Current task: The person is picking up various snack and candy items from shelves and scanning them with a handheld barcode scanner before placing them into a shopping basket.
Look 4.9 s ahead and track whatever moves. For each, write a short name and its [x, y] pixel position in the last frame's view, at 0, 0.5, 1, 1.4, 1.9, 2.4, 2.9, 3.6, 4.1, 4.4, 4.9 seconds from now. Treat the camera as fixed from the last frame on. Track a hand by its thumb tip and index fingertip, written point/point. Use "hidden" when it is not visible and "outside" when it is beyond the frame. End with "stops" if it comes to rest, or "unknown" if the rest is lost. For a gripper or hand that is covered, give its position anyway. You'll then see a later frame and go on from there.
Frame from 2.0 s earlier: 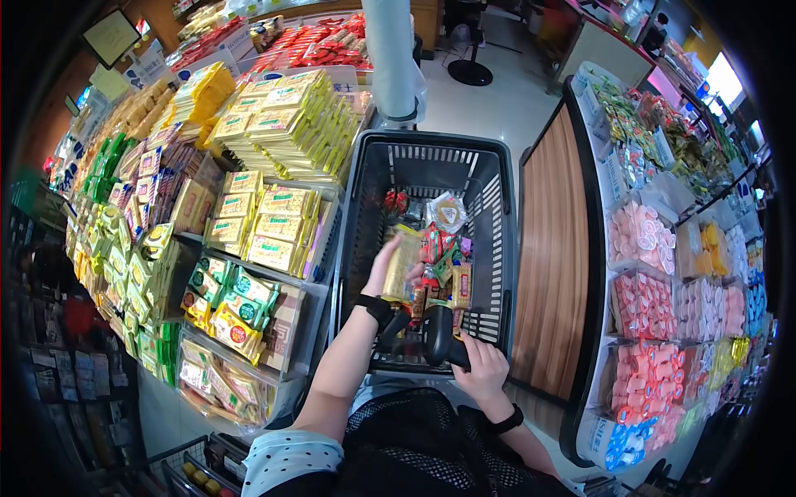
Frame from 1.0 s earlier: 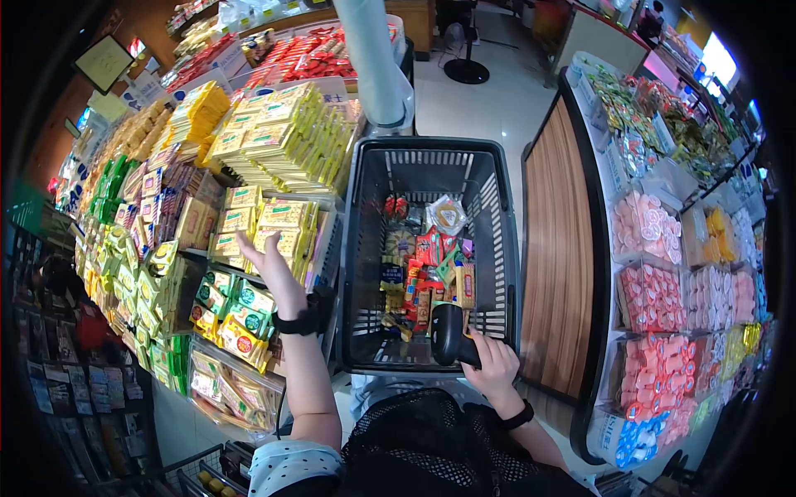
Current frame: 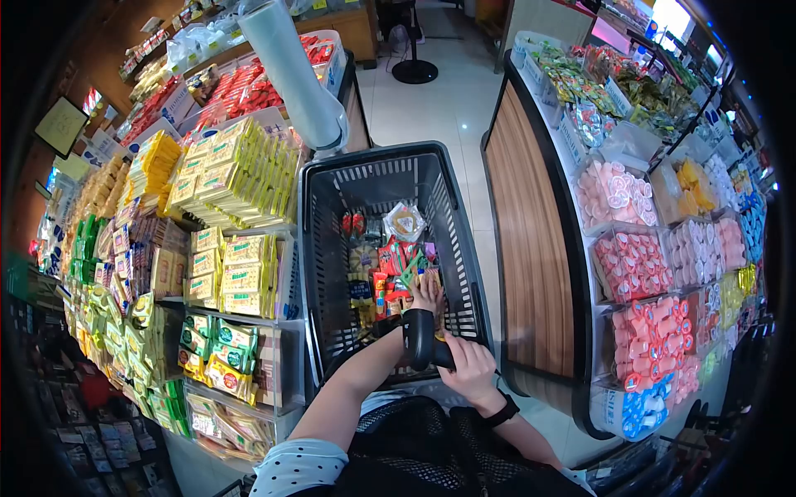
black handheld barcode scanner: [423, 342] [427, 345] [421, 350] [420, 364] [421, 370] [419, 368] [425, 357] [433, 350] [440, 343] [438, 345] [434, 348]
cracker pack with blue-striped ends: [432, 293] [413, 273] [377, 311] [396, 310] [269, 321] [95, 282] [105, 247] hidden hidden hidden hidden
cracker pack with blue-striped ends: hidden hidden hidden hidden hidden hidden hidden [439, 293] [420, 265] [359, 271] [393, 295]
left hand: [434, 303]/[438, 284] [408, 271]/[412, 266] [344, 322]/[368, 306] [364, 321]/[385, 306] [237, 343]/[259, 324] [102, 286]/[93, 280] [125, 253]/[98, 254] [457, 330]/[450, 314] [419, 271]/[417, 265] [355, 272]/[361, 258] [373, 258]/[414, 264]
right hand: [445, 357]/[449, 333] [445, 363]/[452, 335] [443, 365]/[443, 340] [441, 376]/[439, 354] [439, 385]/[439, 363] [434, 386]/[437, 362] [446, 374]/[445, 346] [460, 360]/[458, 332] stops

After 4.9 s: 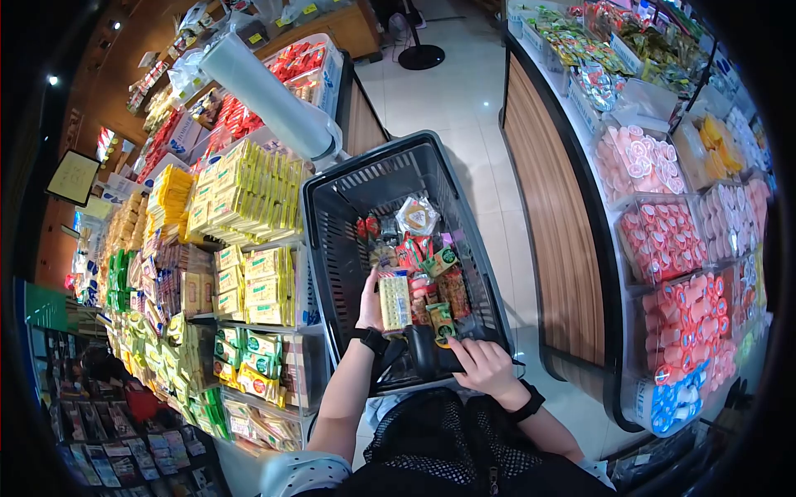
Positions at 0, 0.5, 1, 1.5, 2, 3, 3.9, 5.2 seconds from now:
black handheld barcode scanner: [428, 354] [428, 365] [424, 380] [421, 373] [427, 359] [426, 364] [439, 342] [448, 326]
cracker pack with blue-striped ends: [394, 301] [382, 316] [207, 373] [128, 323] hidden hidden hidden hidden
green snack packet with round logo: [442, 322] [442, 322] [442, 322] [442, 322] [442, 322] [442, 322] [440, 310] [368, 316]
left hand: [371, 266]/[414, 268] [369, 276]/[398, 295] [188, 367]/[207, 355] [133, 319]/[126, 322] [144, 293]/[126, 288] [372, 370]/[369, 362] [450, 321]/[454, 311] [362, 343]/[348, 304]
right hand: [461, 365]/[453, 336] [452, 378]/[447, 351] [452, 391]/[443, 369] [446, 387]/[438, 363] [445, 369]/[441, 341] [451, 369]/[450, 342] [463, 356]/[464, 327] [449, 357]/[435, 342]

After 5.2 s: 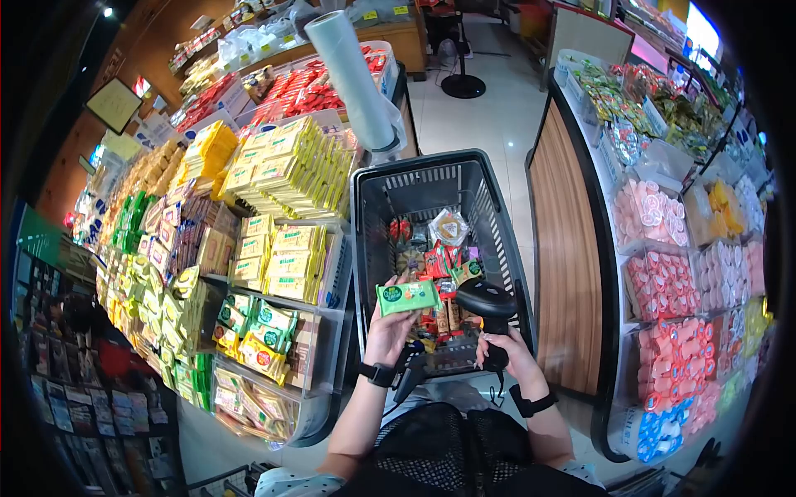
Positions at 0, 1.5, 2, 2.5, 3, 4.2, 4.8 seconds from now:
black handheld barcode scanner: [490, 308] [488, 327] [522, 301] [509, 297] [504, 302] [490, 315] [489, 308]
green snack packet with round logo: [407, 297] [283, 322] [276, 323] stops
green snack packet with round logo: [466, 271] [466, 271] [466, 271] [467, 271] [442, 281] [229, 315] [236, 311]
left hand: [407, 315]/[396, 279] [285, 351]/[274, 329] [451, 299]/[450, 276] [463, 288]/[470, 274] [437, 287]/[438, 284] [233, 311]/[228, 315] [313, 329]/[304, 320]
right hand: [489, 335]/[475, 324] [490, 347]/[481, 346] [523, 315]/[506, 313] [512, 313]/[494, 311] [505, 320]/[490, 319] [491, 329]/[481, 333] [493, 321]/[481, 325]

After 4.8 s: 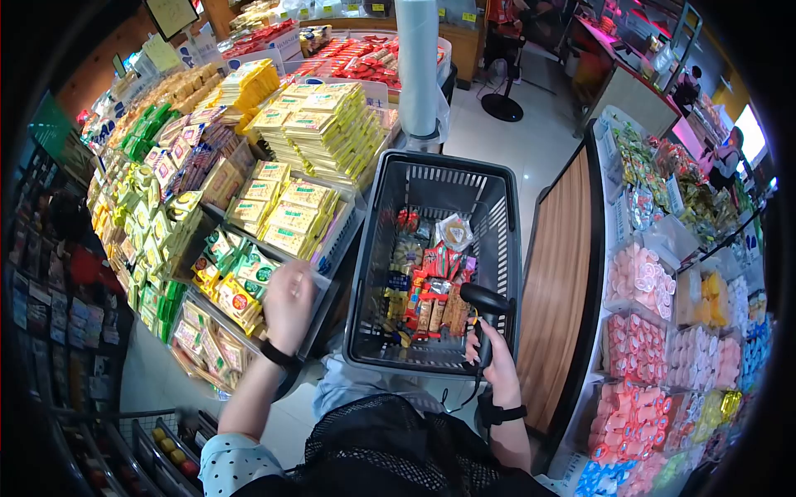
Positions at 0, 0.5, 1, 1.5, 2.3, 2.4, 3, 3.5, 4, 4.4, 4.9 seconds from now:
dark gray shopping basket: [435, 261] [434, 260] [437, 261] [440, 262] [457, 263] [455, 264] [468, 258] [485, 232] [488, 231] [491, 228] [485, 225]
black handheld barcode scanner: [484, 308] [489, 312] [491, 315] [478, 308] [478, 332] [473, 333] [476, 328] [521, 275] [526, 244] [531, 245] [538, 234]
left hand: [309, 277]/[302, 266] [371, 324]/[341, 301] [361, 330]/[342, 306] [356, 324]/[334, 294] [338, 293]/[323, 261] [337, 287]/[325, 257] [349, 261]/[341, 230] [392, 229]/[385, 201] [419, 210]/[412, 183] [420, 209]/[413, 181] [417, 200]/[408, 175]
right hand: [484, 322]/[471, 323] [489, 323]/[475, 323] [489, 325]/[475, 323] [472, 322]/[464, 323] [460, 338]/[455, 337] [456, 337]/[448, 342] [460, 328]/[456, 326] [504, 278]/[503, 276] [512, 250]/[508, 253] [513, 251]/[512, 252] [521, 246]/[525, 245]

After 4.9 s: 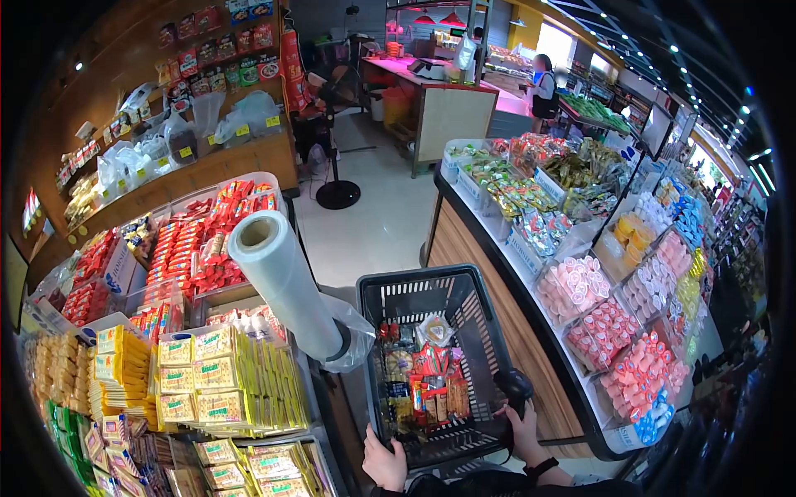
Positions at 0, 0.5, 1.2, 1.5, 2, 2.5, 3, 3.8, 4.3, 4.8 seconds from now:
dark gray shopping basket: [429, 367] [422, 345] [409, 245] [408, 244] [396, 244] [379, 232] [344, 188] [336, 177] [329, 178] [328, 165]
black handheld barcode scanner: [514, 389] [503, 364] [474, 247] [473, 244] [466, 242] [442, 222] [390, 167] [384, 161] [378, 162] [366, 147]
left hand: [396, 442]/[368, 426] [387, 417]/[361, 403] [398, 304]/[374, 296] [398, 302]/[374, 297] [391, 303]/[367, 297] [367, 283]/[344, 274] [337, 224]/[327, 227] [334, 209]/[326, 212] [323, 209]/[315, 212] [313, 193]/[304, 196]
right hand: [508, 411]/[509, 405] [499, 381]/[497, 380] [477, 262]/[473, 260] [475, 256]/[473, 254] [465, 254]/[464, 255] [443, 231]/[442, 239] [393, 174]/[393, 183] [385, 165]/[386, 171] [378, 167]/[378, 172] [365, 152]/[367, 161]

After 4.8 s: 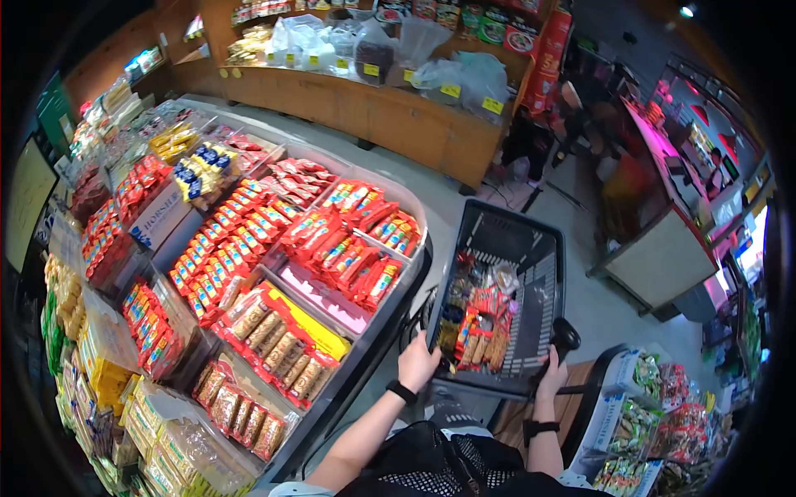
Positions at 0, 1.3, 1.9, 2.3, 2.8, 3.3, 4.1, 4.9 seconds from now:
black handheld barcode scanner: [563, 338] [575, 320] [561, 322] [554, 318] [553, 327] [557, 325] [565, 318] [557, 319]
red snack bar with blue and yellow label: [465, 332] [485, 306] [514, 301] [521, 306] [491, 267] [380, 263] [394, 255] [394, 255]
left hand: [437, 349]/[424, 334] [486, 322]/[479, 303] [502, 295]/[509, 304] [507, 298]/[515, 305] [491, 276]/[486, 268] [375, 279]/[380, 259] [493, 331]/[485, 325] [483, 339]/[467, 327]
right hand: [555, 347]/[544, 357] [565, 333]/[564, 330] [551, 338]/[550, 336] [546, 335]/[547, 330] [545, 343]/[543, 342] [551, 340]/[549, 339] [553, 333]/[551, 334] [548, 335]/[552, 330]

